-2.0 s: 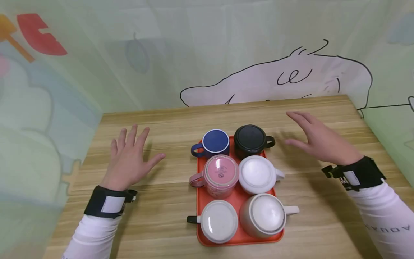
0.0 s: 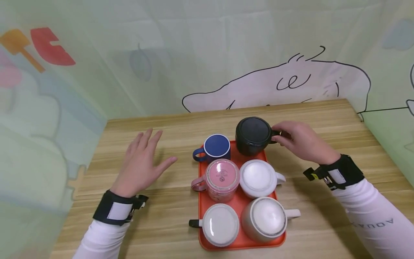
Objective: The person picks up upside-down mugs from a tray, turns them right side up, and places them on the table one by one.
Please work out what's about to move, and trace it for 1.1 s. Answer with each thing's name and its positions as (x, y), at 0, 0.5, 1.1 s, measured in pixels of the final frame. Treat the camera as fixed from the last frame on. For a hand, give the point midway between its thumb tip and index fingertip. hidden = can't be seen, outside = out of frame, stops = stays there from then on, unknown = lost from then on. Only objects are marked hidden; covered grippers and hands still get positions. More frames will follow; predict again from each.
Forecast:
black mug: (253, 136) (249, 120) (236, 108)
left hand: (161, 144) (175, 140) (202, 135)
right hand: (261, 137) (260, 126) (246, 125)

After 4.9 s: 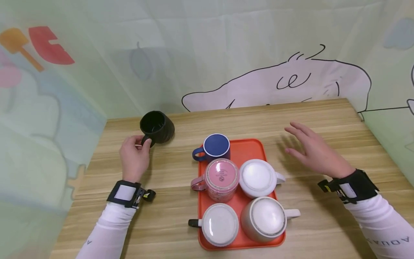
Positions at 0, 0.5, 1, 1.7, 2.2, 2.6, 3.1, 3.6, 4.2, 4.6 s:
short smooth white mug: (257, 178) (257, 178) (257, 178) (257, 178) (257, 178) (257, 178) (257, 178) (258, 176) (262, 152) (251, 132)
left hand: (141, 138) (142, 139) (141, 140) (139, 140) (146, 145) (162, 156) (168, 168) (169, 170) (175, 158) (187, 149)
right hand: (276, 140) (276, 141) (276, 142) (275, 145) (271, 154) (269, 166) (266, 178) (266, 177) (273, 155) (261, 142)

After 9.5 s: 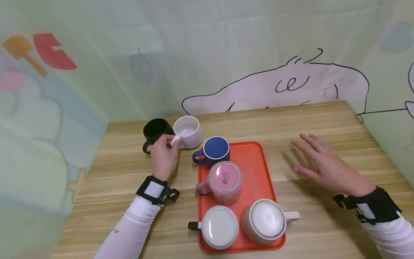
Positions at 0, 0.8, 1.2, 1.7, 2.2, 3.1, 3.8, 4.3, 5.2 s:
tall ribbed white mug: (264, 222) (264, 222) (264, 222) (264, 222) (264, 222) (264, 222) (264, 220) (269, 207) (259, 133)
left hand: (171, 138) (170, 137) (170, 137) (165, 140) (168, 153) (166, 173) (166, 174) (168, 170) (190, 153)
right hand: (284, 155) (283, 158) (283, 158) (284, 163) (282, 188) (278, 219) (275, 217) (284, 204) (274, 144)

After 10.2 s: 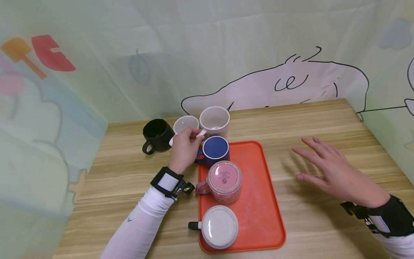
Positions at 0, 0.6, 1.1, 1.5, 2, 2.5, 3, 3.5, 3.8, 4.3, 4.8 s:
blue mug: (216, 150) (216, 150) (216, 150) (216, 150) (216, 150) (216, 150) (216, 149) (219, 146) (221, 139) (226, 125) (234, 120)
left hand: (195, 134) (192, 135) (188, 140) (186, 146) (192, 153) (196, 153) (197, 154) (198, 150) (197, 144) (202, 136) (211, 137)
right hand: (286, 163) (286, 164) (284, 165) (282, 165) (281, 165) (280, 167) (277, 167) (277, 167) (276, 163) (265, 150) (237, 144)

